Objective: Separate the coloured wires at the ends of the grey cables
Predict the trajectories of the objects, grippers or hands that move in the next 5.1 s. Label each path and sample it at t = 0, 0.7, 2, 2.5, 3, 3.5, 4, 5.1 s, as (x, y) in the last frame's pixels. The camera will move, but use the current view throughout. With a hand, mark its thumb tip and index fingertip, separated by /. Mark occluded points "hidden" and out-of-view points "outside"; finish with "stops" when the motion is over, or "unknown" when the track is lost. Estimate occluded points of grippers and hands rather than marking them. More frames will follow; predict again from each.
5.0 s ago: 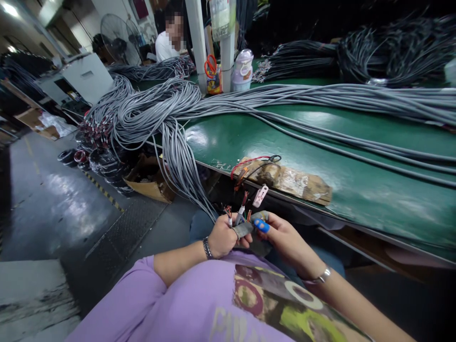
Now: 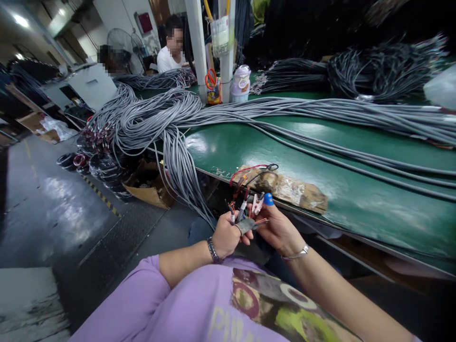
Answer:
bunch of grey cables with coloured wire ends: (239, 216) (240, 229) (229, 222) (234, 217) (239, 213) (240, 215) (238, 220) (240, 230)
left hand: (257, 218)/(250, 226) (260, 238)/(250, 245) (243, 222)/(241, 234) (251, 221)/(248, 229) (257, 218)/(254, 227) (257, 220)/(257, 230) (255, 225)/(252, 234) (259, 234)/(251, 240)
right hand: (268, 194)/(252, 206) (252, 228)/(249, 230) (240, 218)/(242, 224) (265, 203)/(255, 212) (267, 196)/(251, 210) (266, 194)/(249, 205) (265, 196)/(253, 205) (261, 215)/(261, 216)

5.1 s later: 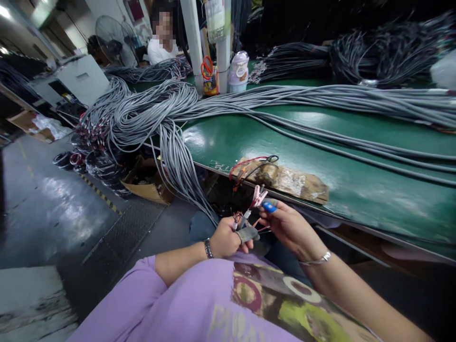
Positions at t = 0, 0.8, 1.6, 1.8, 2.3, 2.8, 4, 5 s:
bunch of grey cables with coloured wire ends: (241, 223) (237, 219) (229, 212) (232, 210) (236, 208) (233, 213) (235, 211) (238, 216)
left hand: (260, 226)/(252, 233) (255, 224)/(248, 232) (245, 213)/(242, 223) (249, 212)/(246, 222) (255, 208)/(252, 217) (251, 213)/(249, 223) (252, 216)/(249, 225) (256, 221)/(252, 230)
right hand: (262, 208)/(262, 209) (249, 218)/(249, 221) (262, 207)/(259, 217) (268, 195)/(256, 206) (267, 185)/(250, 197) (272, 187)/(254, 199) (263, 189)/(256, 196) (258, 212)/(257, 220)

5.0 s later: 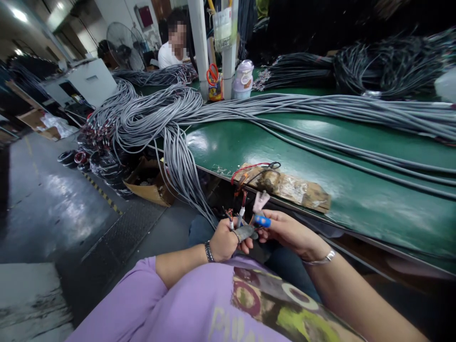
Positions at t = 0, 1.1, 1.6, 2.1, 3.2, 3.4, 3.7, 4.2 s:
bunch of grey cables with coloured wire ends: (238, 221) (228, 223) (224, 218) (228, 221) (242, 214) (242, 215) (237, 220) (235, 221)
left hand: (257, 227)/(252, 236) (247, 226)/(245, 236) (241, 218)/(241, 229) (244, 220)/(244, 233) (263, 219)/(260, 232) (262, 220)/(260, 234) (255, 223)/(254, 236) (252, 224)/(251, 236)
right hand: (258, 217)/(257, 226) (243, 223)/(248, 227) (249, 222)/(254, 228) (245, 221)/(250, 227) unknown

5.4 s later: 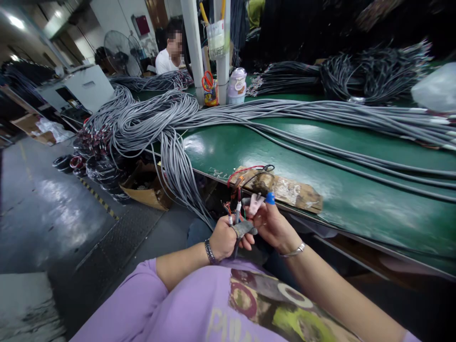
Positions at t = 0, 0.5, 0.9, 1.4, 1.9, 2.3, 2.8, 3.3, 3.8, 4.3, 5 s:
bunch of grey cables with coloured wire ends: (236, 217) (231, 215) (231, 214) (232, 215) (229, 223) (230, 226) (232, 219) (232, 218) (232, 228) (231, 238) (239, 255)
left hand: (253, 221)/(252, 233) (247, 215)/(247, 225) (248, 214)/(248, 223) (249, 217)/(248, 227) (244, 223)/(243, 228) (246, 236)/(248, 232) (250, 226)/(252, 222) (249, 226)/(250, 224) (249, 232)/(250, 229) (246, 241)/(254, 239) (246, 249)/(257, 246)
right hand: (271, 193)/(250, 206) (260, 196)/(251, 205) (265, 196)/(252, 204) (267, 195)/(252, 204) (251, 222)/(254, 227) (250, 222)/(252, 228) (266, 196)/(251, 209) (268, 195)/(249, 208) (266, 228)/(265, 233) (280, 241)/(280, 243) (272, 243)/(270, 243)

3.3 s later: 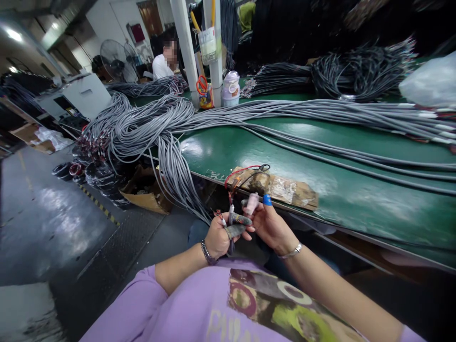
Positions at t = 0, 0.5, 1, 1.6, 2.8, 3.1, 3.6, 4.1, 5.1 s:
bunch of grey cables with coloured wire ends: (230, 219) (231, 229) (230, 239) (238, 255) (230, 238) (234, 242) (231, 240) (230, 242) (228, 237)
left hand: (247, 227)/(248, 224) (247, 233)/(249, 229) (244, 241)/(253, 239) (244, 250)/(255, 246) (241, 230)/(241, 236) (252, 245)/(244, 249) (247, 238)/(243, 246) (251, 246)/(246, 254) (242, 232)/(239, 241)
right hand: (264, 195)/(247, 208) (265, 228)/(264, 233) (279, 240)/(279, 241) (270, 242)/(269, 243) (256, 237)/(254, 240) (245, 236)/(247, 238) (245, 232)/(248, 238) (241, 239)/(244, 241) (244, 232)/(248, 237)

